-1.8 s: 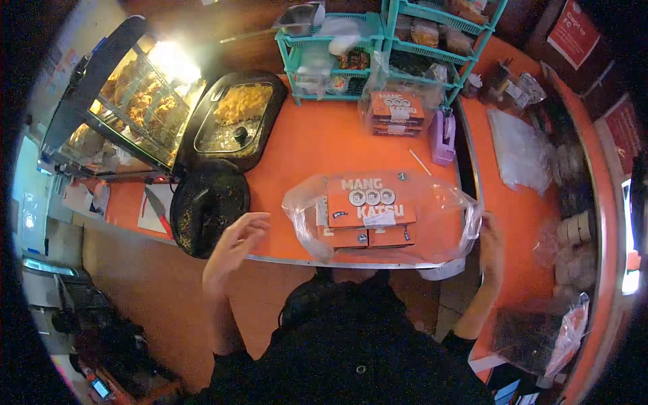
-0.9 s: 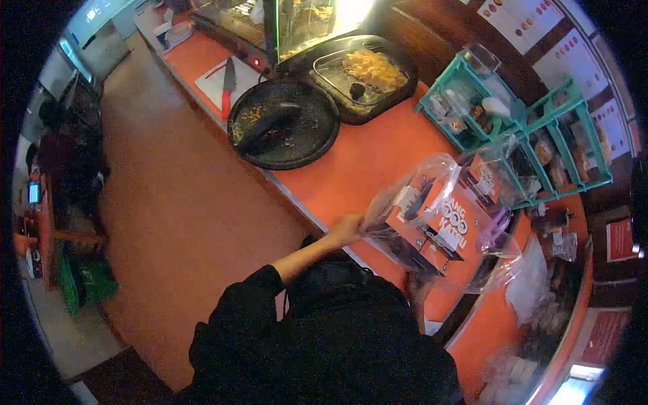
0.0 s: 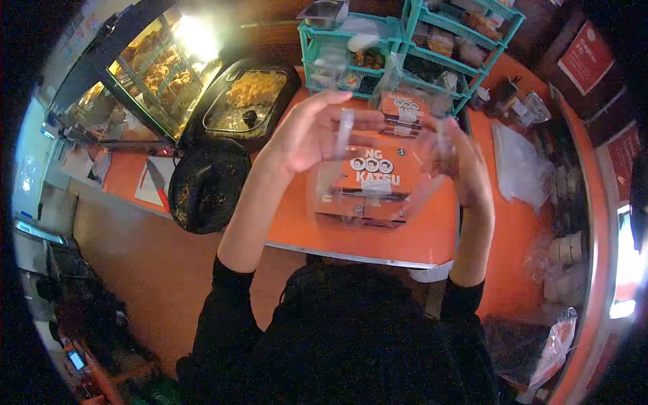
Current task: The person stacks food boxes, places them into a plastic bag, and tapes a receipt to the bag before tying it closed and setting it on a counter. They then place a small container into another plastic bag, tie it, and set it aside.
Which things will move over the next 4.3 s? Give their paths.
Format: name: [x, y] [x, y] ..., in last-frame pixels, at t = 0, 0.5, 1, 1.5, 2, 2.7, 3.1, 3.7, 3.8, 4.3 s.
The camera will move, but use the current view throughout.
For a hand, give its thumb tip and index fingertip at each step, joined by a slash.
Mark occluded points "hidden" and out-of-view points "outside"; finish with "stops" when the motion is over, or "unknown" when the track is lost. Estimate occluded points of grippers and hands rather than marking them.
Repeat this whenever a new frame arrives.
clear plastic bag of orange food boxes: [369, 182] [364, 183] [367, 177] [372, 177] [368, 167] [373, 172] [366, 164] [369, 166] [369, 168] [380, 163]
left hand: [347, 92]/[373, 119] [414, 126]/[376, 132] [339, 177]/[332, 106] [358, 144]/[356, 132] [368, 135]/[373, 141] [376, 137]/[377, 137] [372, 117]/[380, 134] [368, 144]/[371, 132] [364, 145]/[364, 134] [356, 138]/[356, 135]
right hand: [453, 122]/[429, 126] [377, 191]/[406, 129] [393, 176]/[393, 154] [405, 139]/[399, 160] [381, 140]/[371, 137] [380, 128]/[375, 123] [384, 154]/[386, 153] [376, 153]/[379, 125] [378, 153]/[379, 128] [388, 131]/[384, 137]

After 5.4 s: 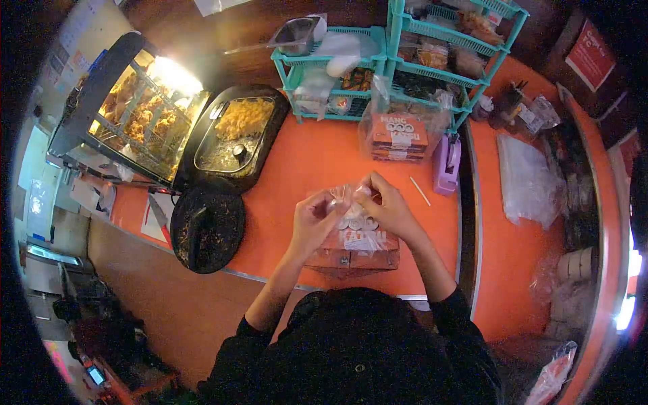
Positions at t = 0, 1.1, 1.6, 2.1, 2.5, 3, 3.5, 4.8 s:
clear plastic bag of orange food boxes: [354, 235] [359, 231] [353, 218] [353, 210] [357, 218] [357, 219] [359, 221] [351, 211]
left hand: [346, 205]/[339, 212] [351, 205]/[347, 202] [336, 210]/[329, 197] [339, 208]/[345, 204] [353, 211]/[350, 202] [353, 203]/[347, 198] [348, 205]/[347, 196] [307, 237]/[306, 231]
right hand: [359, 196]/[366, 195] [362, 202]/[362, 195] [374, 193]/[371, 196] [360, 204]/[359, 203] [360, 199]/[356, 200] [370, 199]/[370, 195] [364, 195]/[364, 193] [388, 217]/[398, 226]

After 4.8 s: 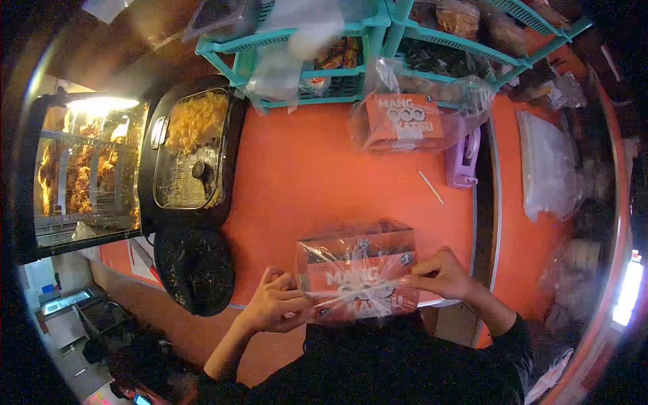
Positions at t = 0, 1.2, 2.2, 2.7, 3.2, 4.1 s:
clear plastic bag of orange food boxes: [357, 275] [351, 270] [356, 263] [351, 267] [354, 261] [359, 261]
left hand: [309, 313]/[307, 307] [303, 298]/[306, 304] [369, 361]/[374, 332] [344, 344]/[361, 318] [362, 309]/[336, 280] [350, 309]/[340, 317]
right hand: [407, 284]/[417, 288] [399, 287]/[416, 294] [390, 330]/[381, 310] [395, 327]/[387, 315] [379, 320]/[379, 311] [358, 290]/[360, 277]

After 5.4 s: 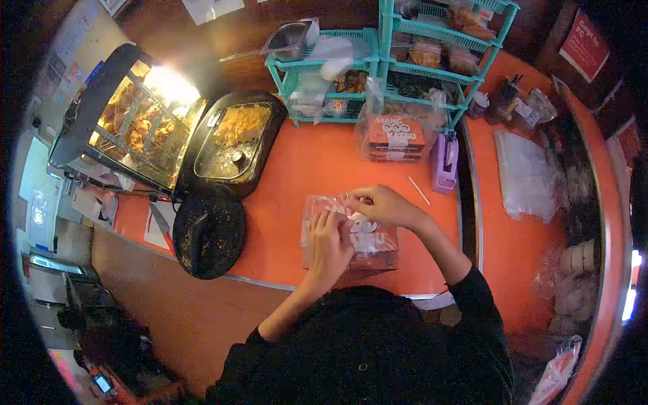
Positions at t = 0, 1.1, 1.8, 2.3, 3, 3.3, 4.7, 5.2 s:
clear plastic carrier bag: hidden hidden hidden [528, 180] [533, 185] [531, 182] [285, 347] [290, 359]
left hand: [348, 221]/[344, 223] [348, 237]/[341, 241] [340, 299]/[341, 291] [458, 218]/[452, 216] [530, 191]/[530, 186] [532, 189]/[530, 186] [248, 370]/[263, 340] [274, 358]/[267, 344]
right hand: [348, 209]/[358, 207] [351, 176]/[358, 177] [461, 139]/[464, 138] [542, 209]/[544, 203] [535, 209]/[539, 208] [535, 197]/[537, 197] [339, 355]/[332, 340] [321, 388]/[329, 389]

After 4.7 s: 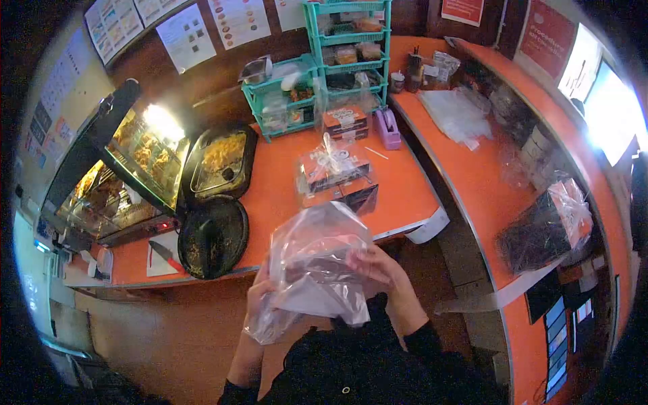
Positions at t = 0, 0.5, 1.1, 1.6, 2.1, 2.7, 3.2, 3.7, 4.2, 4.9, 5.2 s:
clear plastic bag of orange food boxes: [337, 179] [337, 179] [337, 179] [337, 179] [337, 179] [337, 179] [337, 179] [337, 179] [329, 186] [337, 123] [323, 113]
clear plastic carrier bag: [312, 268] [321, 298] [403, 321] [391, 321] [404, 311] [384, 300] [367, 280] [382, 240] [373, 230] [345, 201] [338, 185]
left hand: [281, 291]/[289, 256] [305, 310]/[293, 294] [324, 329]/[321, 324] [331, 352]/[328, 347] [358, 311]/[353, 298] [329, 310]/[316, 293] [333, 298]/[329, 280] [347, 265]/[337, 238] [338, 257]/[330, 230] [322, 223]/[310, 188] [311, 208]/[311, 188]
right hand: [362, 251]/[351, 245] [362, 303]/[371, 302] [474, 294]/[478, 293] [446, 289]/[452, 290] [462, 279]/[469, 259] [437, 296]/[436, 285] [410, 269]/[416, 247] [370, 184]/[366, 164] [317, 165]/[320, 150] [315, 68]/[334, 77] [318, 54]/[330, 69]

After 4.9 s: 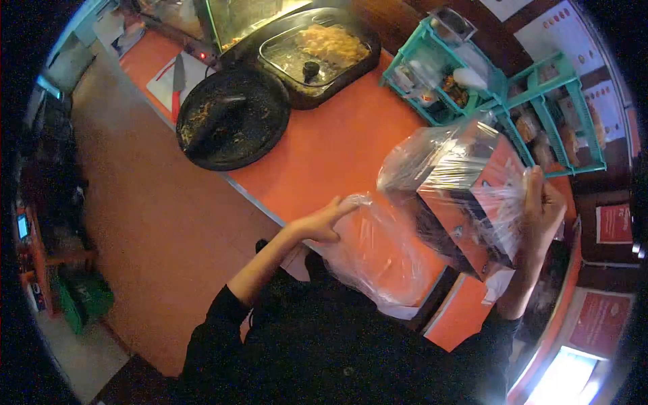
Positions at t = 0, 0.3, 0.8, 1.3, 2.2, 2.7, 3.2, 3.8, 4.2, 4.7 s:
clear plastic bag of orange food boxes: [461, 197] [474, 175] [400, 215] [390, 243] [390, 236] [381, 224] stops
clear plastic carrier bag: [375, 251] [385, 215] [345, 237] [358, 227] [345, 236] [378, 233] [412, 246] [373, 226] [374, 221] [374, 221]
left hand: [335, 241]/[364, 202] [343, 204]/[365, 187] [329, 213]/[331, 192] [338, 204]/[365, 182] [303, 226]/[327, 204] [356, 179]/[380, 160] [369, 206]/[367, 206] [317, 177]/[340, 169] [314, 249]/[328, 247] outside
right hand: [533, 165]/[528, 198] [555, 165]/[538, 188] [460, 221]/[447, 243] [426, 246]/[420, 262] [425, 211]/[424, 218] [413, 269]/[419, 268] [440, 296]/[447, 289] [386, 297]/[420, 280] outside outside

